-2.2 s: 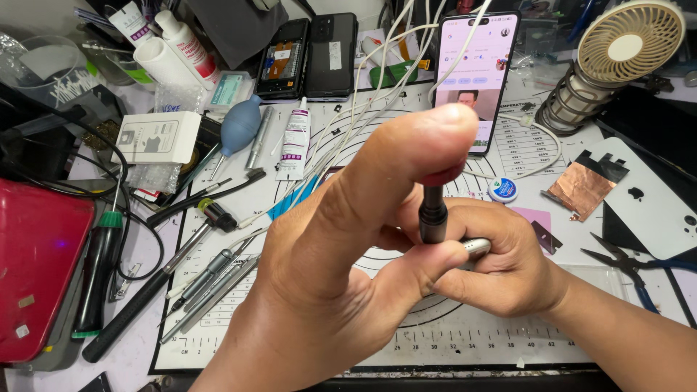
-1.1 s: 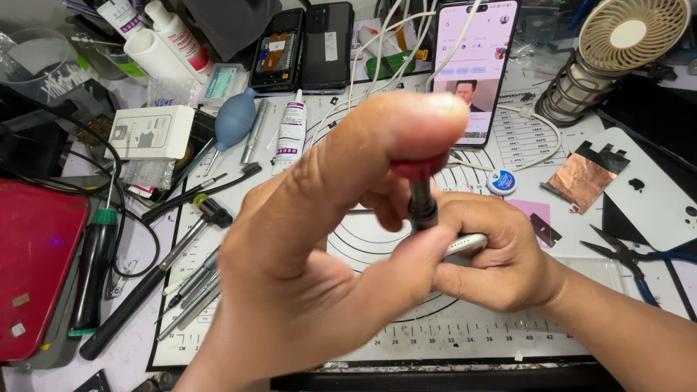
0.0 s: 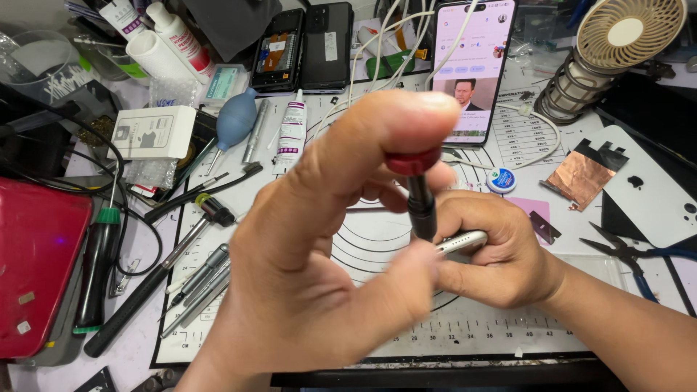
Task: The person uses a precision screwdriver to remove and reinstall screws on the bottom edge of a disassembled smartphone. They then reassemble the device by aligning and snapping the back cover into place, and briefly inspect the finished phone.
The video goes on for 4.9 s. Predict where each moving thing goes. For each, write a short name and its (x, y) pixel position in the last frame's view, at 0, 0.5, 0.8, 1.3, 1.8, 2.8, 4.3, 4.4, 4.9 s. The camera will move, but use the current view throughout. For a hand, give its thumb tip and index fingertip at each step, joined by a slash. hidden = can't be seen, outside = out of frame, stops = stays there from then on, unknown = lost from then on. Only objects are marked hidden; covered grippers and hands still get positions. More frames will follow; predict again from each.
black precision screwdriver with red cap: (420, 203) (431, 208) (432, 205) (434, 200) (438, 202) (374, 204) (426, 197) (431, 214) (455, 198)
white smartphone with exposed copper coil: (457, 247) (458, 248) (461, 245) (462, 237) (464, 246) (436, 278) (429, 289) stops
left hand: (425, 245)/(408, 122) (467, 232)/(444, 93) (441, 225)/(440, 123) (440, 238)/(453, 129) (440, 226)/(453, 95) (404, 246)/(304, 125) (483, 236)/(418, 115) (483, 242)/(424, 141) (456, 228)/(494, 117)
right hand: (430, 276)/(432, 259) (436, 273)/(434, 252) (439, 271)/(429, 235) (439, 262)/(437, 242) (448, 271)/(443, 246) (434, 277)/(431, 267) (438, 276)/(422, 252) (439, 272)/(428, 258) (445, 268)/(432, 251)

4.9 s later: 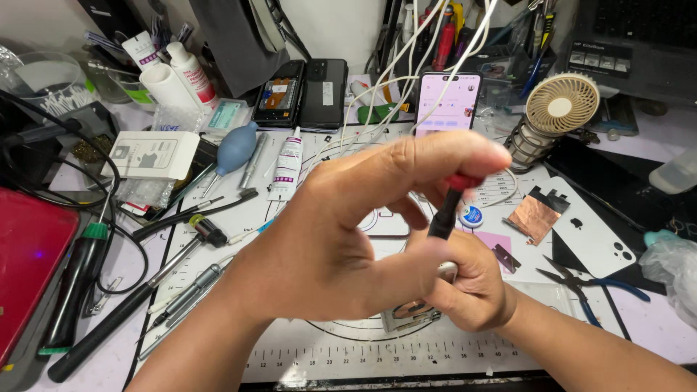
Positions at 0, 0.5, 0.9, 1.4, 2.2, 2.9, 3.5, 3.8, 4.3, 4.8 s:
black precision screwdriver with red cap: (445, 216) (429, 218) (432, 208) (436, 215) (437, 217) (433, 213) (422, 210) (431, 218) outside (92, 333)
white smartphone with exposed copper coil: (417, 307) (414, 303) (414, 306) (412, 311) (415, 310) (413, 308) (412, 308) (412, 309) (414, 284) (387, 300)
left hand: (444, 240)/(473, 160) (430, 244)/(455, 154) (443, 251)/(463, 141) (427, 245)/(453, 159) (436, 250)/(463, 142) (438, 242)/(461, 139) (418, 237)/(445, 130) (423, 245)/(446, 144) outside (104, 352)/(90, 322)
right hand: (427, 287)/(415, 273) (427, 286)/(410, 269) (423, 291)/(407, 267) (423, 286)/(410, 268) (423, 287)/(412, 279) (424, 285)/(413, 266) (424, 286)/(410, 270) (424, 284)/(413, 267) (394, 242)/(386, 227) (348, 306)/(334, 260)

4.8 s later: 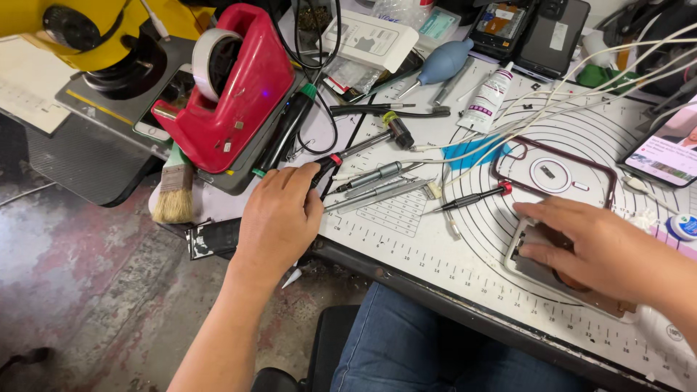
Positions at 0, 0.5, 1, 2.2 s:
black precision screwdriver with red cap: (318, 176) (319, 184) (347, 188) (347, 188)
white smartphone with exposed copper coil: (566, 267) (561, 269) (567, 275) (574, 280)
left hand: (314, 196)/(315, 168) (356, 205)/(355, 204) (395, 211)/(394, 198) (498, 293)/(536, 259)
right hand: (518, 255)/(514, 209) (536, 303)/(543, 236) (560, 316)/(567, 244) (566, 319)/(574, 257)

